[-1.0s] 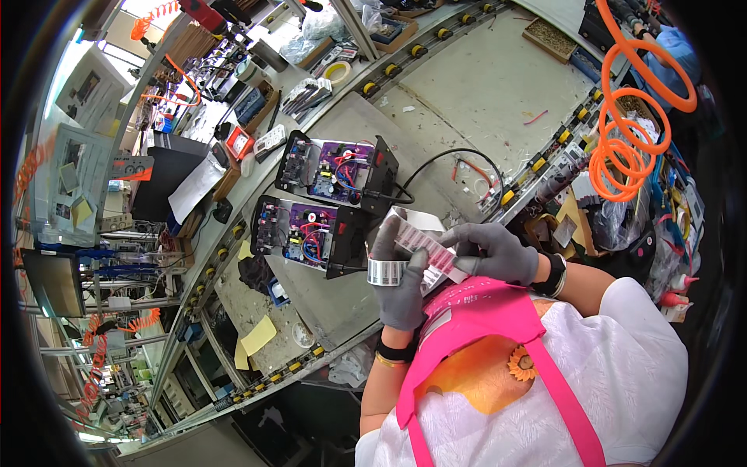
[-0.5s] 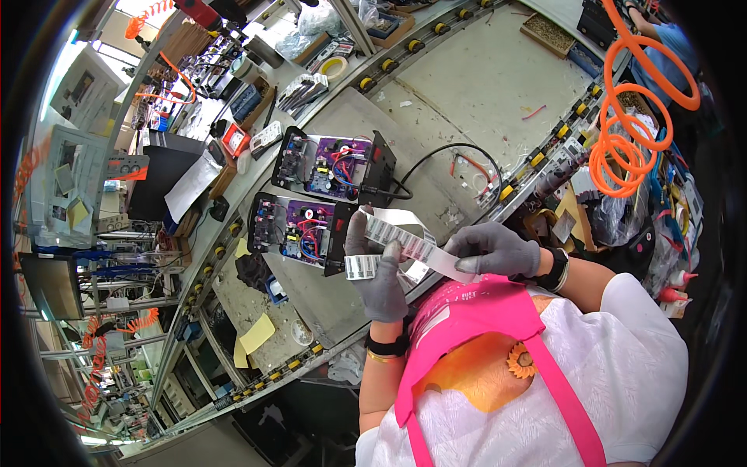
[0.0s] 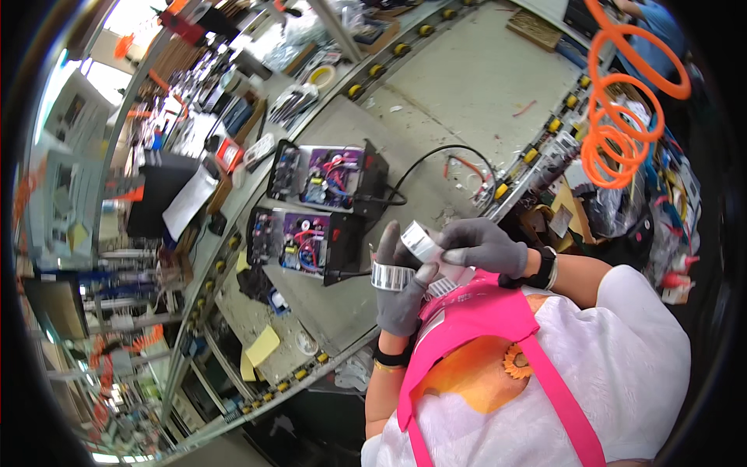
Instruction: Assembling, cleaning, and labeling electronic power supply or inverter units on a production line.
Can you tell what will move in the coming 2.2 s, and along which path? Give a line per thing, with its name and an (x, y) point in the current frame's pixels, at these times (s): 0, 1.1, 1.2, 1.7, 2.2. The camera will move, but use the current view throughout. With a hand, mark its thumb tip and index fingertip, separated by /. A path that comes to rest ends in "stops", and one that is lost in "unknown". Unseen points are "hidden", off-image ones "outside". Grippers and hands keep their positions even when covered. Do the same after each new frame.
strip of barcode labels: (427, 251) (410, 276) (395, 290) (370, 329) (368, 341)
black handheld barcode scanner: hidden hidden hidden (416, 269) (389, 281)
left hand: (431, 267)/(395, 226) (400, 288)/(382, 265) (382, 305)/(361, 282) (366, 337)/(334, 323) (365, 347)/(338, 335)
right hand: (450, 259)/(439, 253) (632, 224)/(648, 215) (612, 231)/(622, 211) (414, 268)/(397, 255) (361, 272)/(366, 281)

